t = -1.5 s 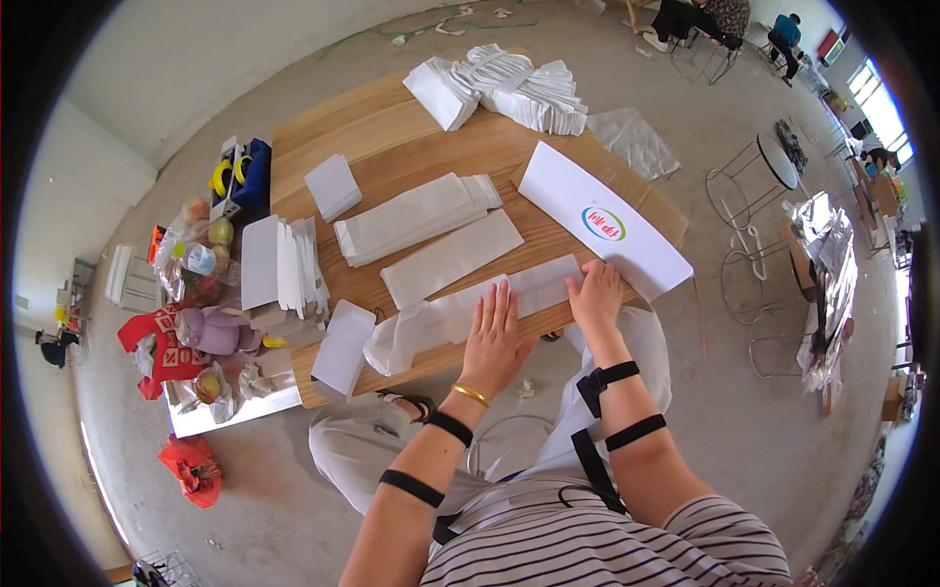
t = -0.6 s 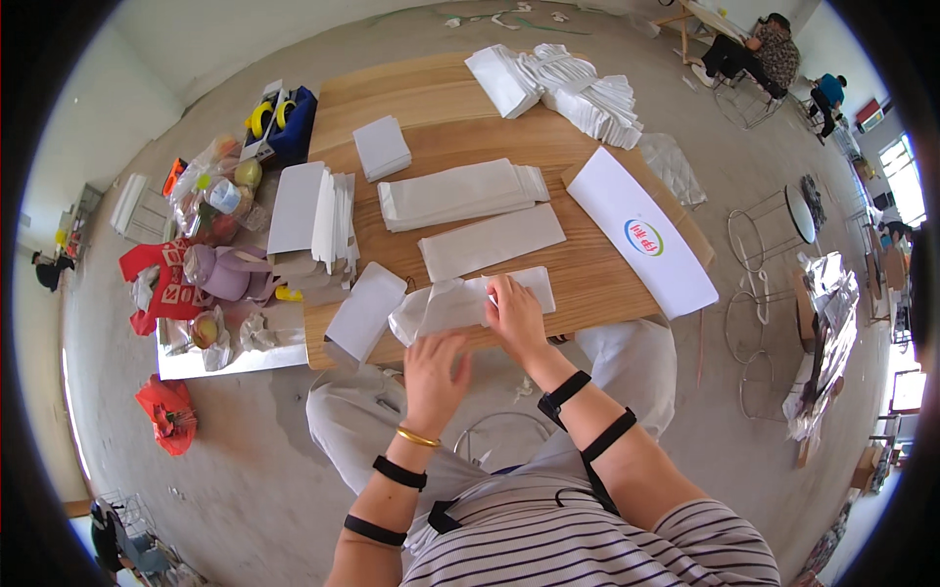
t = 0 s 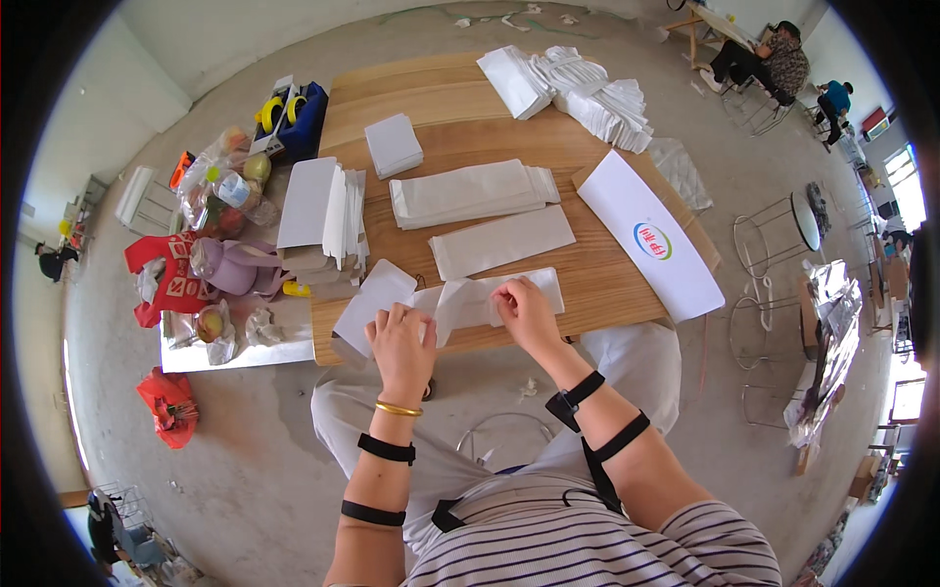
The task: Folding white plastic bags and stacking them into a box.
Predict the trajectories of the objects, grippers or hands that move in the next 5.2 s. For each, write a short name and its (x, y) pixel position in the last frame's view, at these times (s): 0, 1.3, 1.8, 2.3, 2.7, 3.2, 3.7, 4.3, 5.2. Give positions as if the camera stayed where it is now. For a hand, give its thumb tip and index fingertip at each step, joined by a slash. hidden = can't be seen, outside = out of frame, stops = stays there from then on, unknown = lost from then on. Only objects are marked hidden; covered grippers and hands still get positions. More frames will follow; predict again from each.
long white plastic bag: (482, 302) (541, 287) (543, 292) (543, 289) (536, 291) (535, 291) (549, 292) (557, 287) (542, 292)
left hand: (431, 326)/(424, 322) (504, 341)/(494, 299) (513, 342)/(505, 295) (516, 345)/(506, 297) (495, 353)/(485, 301) (486, 359)/(470, 308) (489, 322)/(459, 287) (535, 314)/(518, 276) (510, 335)/(496, 290)
right hand: (495, 301)/(499, 293) (592, 274)/(592, 267) (597, 278)/(598, 276) (505, 321)/(508, 287) (494, 332)/(503, 283) (492, 332)/(502, 283) (512, 310)/(523, 267) (579, 295)/(588, 271) (532, 274)/(540, 267)

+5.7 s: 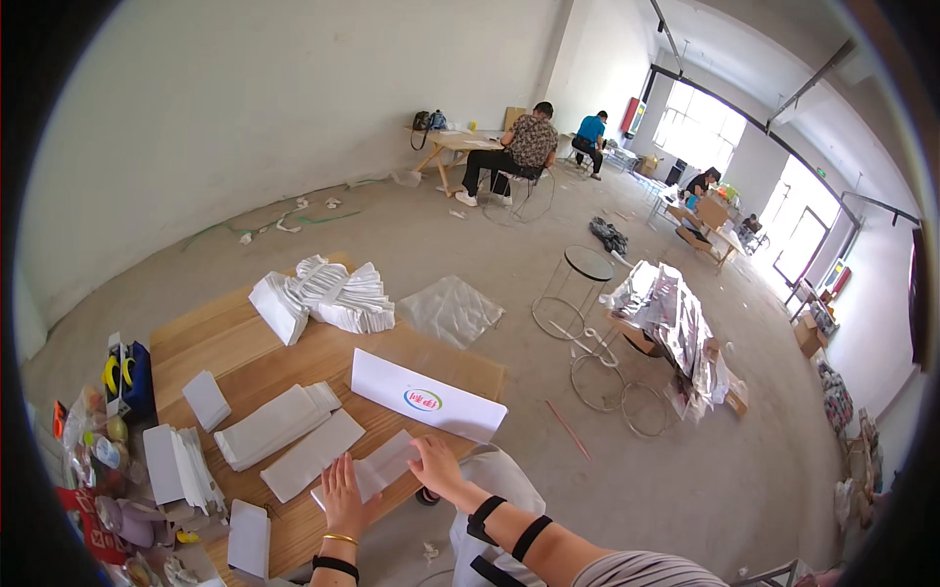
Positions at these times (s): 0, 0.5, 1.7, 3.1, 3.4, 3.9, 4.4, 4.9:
folded cardboard box piece with logo: (429, 386) (429, 386) (429, 386) (426, 390) (426, 392) (405, 387) (480, 385) (365, 420)
left hand: (377, 498)/(344, 455) (382, 501)/(355, 465) (415, 516)/(375, 484) (324, 462)/(316, 453) (354, 502)/(349, 495) (376, 532)/(374, 528) (408, 487)/(400, 473) (330, 501)/(313, 485)
right hand: (409, 461)/(412, 443) (411, 456)/(416, 440) (438, 432)/(443, 420) (435, 430)/(440, 410) (497, 416)/(522, 397) (477, 403)/(475, 405) (576, 408)/(574, 414) (511, 448)/(507, 445)

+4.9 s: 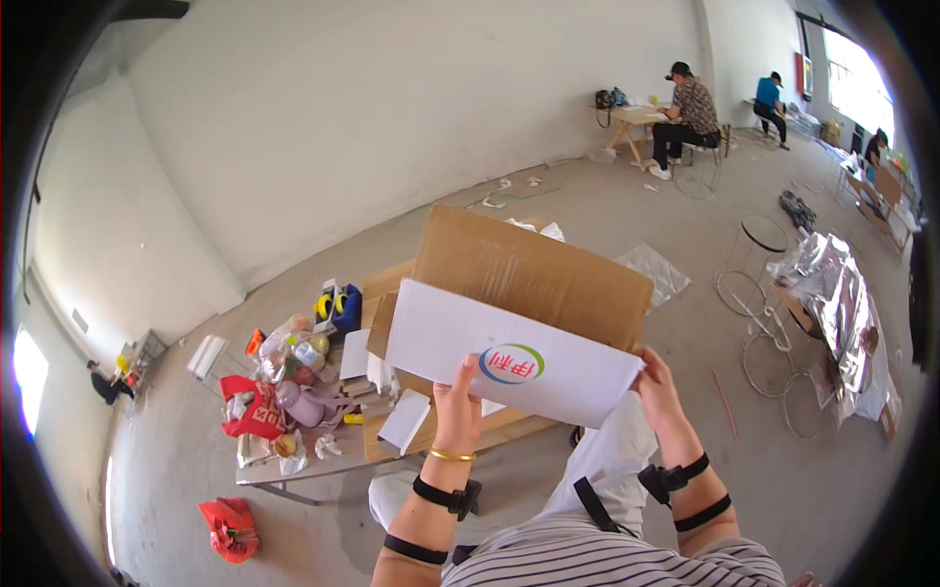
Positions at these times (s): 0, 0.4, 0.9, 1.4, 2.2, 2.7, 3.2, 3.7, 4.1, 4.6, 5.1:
folded cardboard box piece with logo: (517, 320) (482, 329) (580, 344) (596, 313) (588, 380) (606, 394) (624, 383) (676, 315) (548, 350) (514, 364) (631, 403)
left hand: (469, 359)/(462, 349) (475, 361)/(467, 354) (396, 443)/(401, 437) (366, 427)/(371, 423) (204, 407)/(227, 329) (214, 571)/(222, 530) outside outside (375, 367)/(383, 357) (386, 415)/(390, 409) (451, 411)/(451, 403)
right hand: (627, 364)/(624, 360) (512, 385)/(498, 347) (622, 319)/(621, 300) (634, 360)/(598, 332) (623, 332)/(614, 294) (659, 344)/(649, 305) (645, 362)/(637, 323) (626, 353)/(617, 314) (618, 330)/(599, 299) (534, 335)/(529, 312) (675, 376)/(673, 343)

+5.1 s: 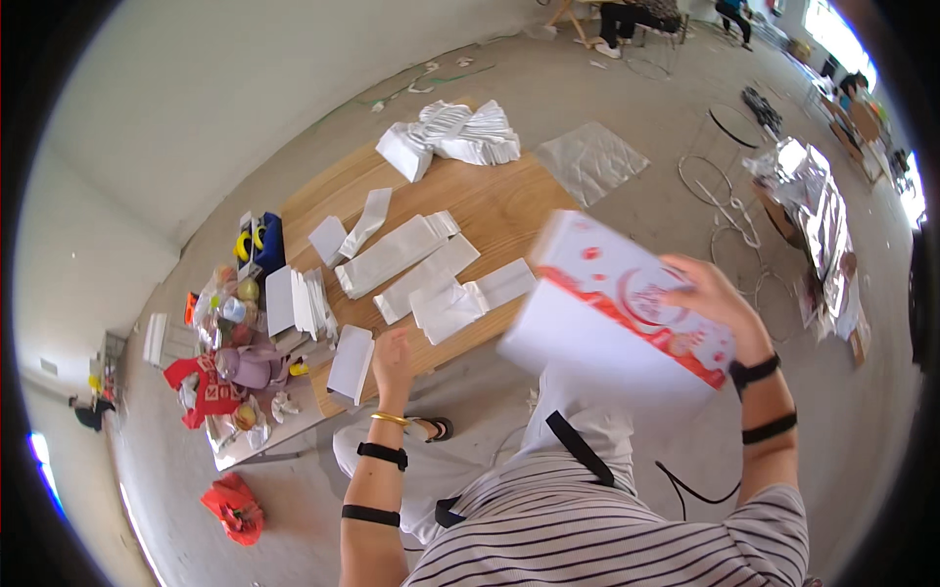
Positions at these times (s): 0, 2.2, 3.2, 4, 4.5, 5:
folded cardboard box piece with logo: (617, 323) (879, 307) (695, 233) (770, 235) (618, 259) (550, 217)
left hand: (404, 341)/(402, 331) (390, 358)/(397, 354) (443, 317)/(434, 295) (463, 318)/(454, 295) (454, 323)/(442, 303) (439, 314)/(419, 290)
right hand: (670, 294)/(664, 251) (788, 218)/(777, 239) (638, 203)/(630, 210) (721, 209)/(701, 203) (716, 261)/(702, 268) (626, 241)/(619, 255)

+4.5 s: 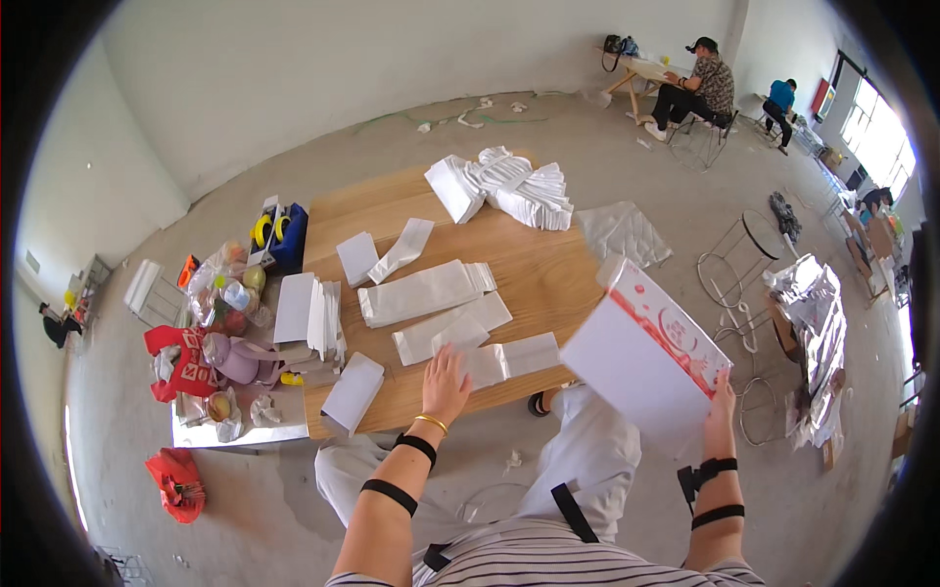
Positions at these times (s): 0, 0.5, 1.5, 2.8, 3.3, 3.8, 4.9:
long white plastic bag: (504, 361) (499, 365) (488, 370) (499, 369) (485, 370) (479, 372) (474, 376)
folded cardboard box piece with logo: (643, 352) (589, 297) (588, 288) stops
left hand: (466, 375)/(459, 353) (455, 365)/(441, 336) (424, 379)/(422, 377) (431, 375)/(419, 379) (402, 389)/(397, 396) (398, 380)/(397, 386) (394, 395)/(393, 399)
right hand: (724, 367)/(710, 371) (647, 333)/(635, 343) (656, 331)/(665, 345) (471, 415)/(471, 373) (472, 414)/(472, 372) (511, 385)/(510, 372) (459, 400)/(443, 356)

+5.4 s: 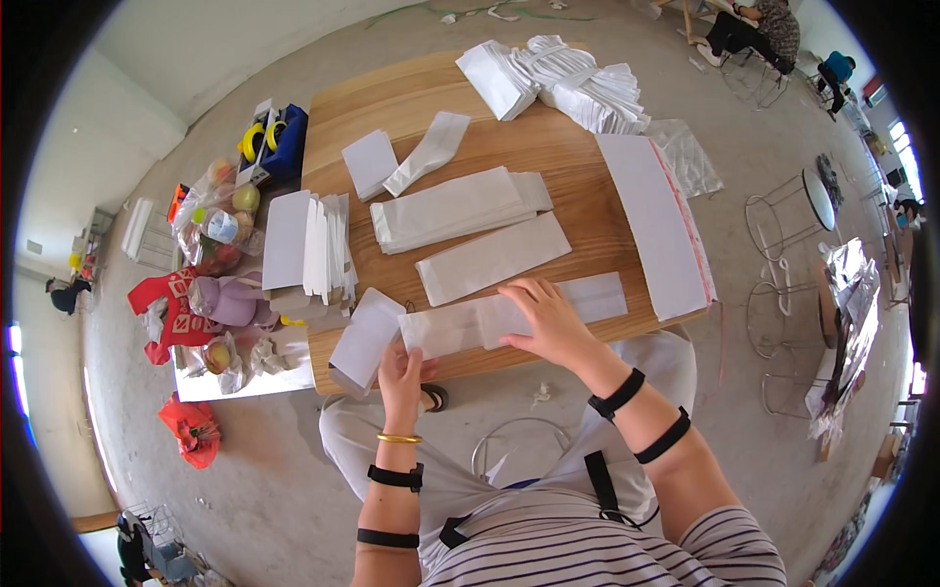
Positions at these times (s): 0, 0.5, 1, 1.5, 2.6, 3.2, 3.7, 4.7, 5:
long white plastic bag: (510, 316) (521, 313) (547, 303) (526, 309) (542, 301) (553, 303) stops
left hand: (415, 347)/(414, 345) (428, 346)/(421, 348) (536, 323)/(522, 328) (428, 337)/(424, 348) (524, 310)/(509, 310) (533, 315)/(518, 318) (472, 346)/(462, 335) (501, 308)/(488, 275) (483, 273)/(484, 260)
right hand: (507, 343)/(504, 290) (530, 358)/(538, 312) (572, 353)/(575, 330) (516, 342)/(515, 323) (556, 351)/(564, 314) (513, 323)/(527, 313) (530, 316)/(540, 320) (543, 325)/(549, 292) (548, 332)/(552, 312)

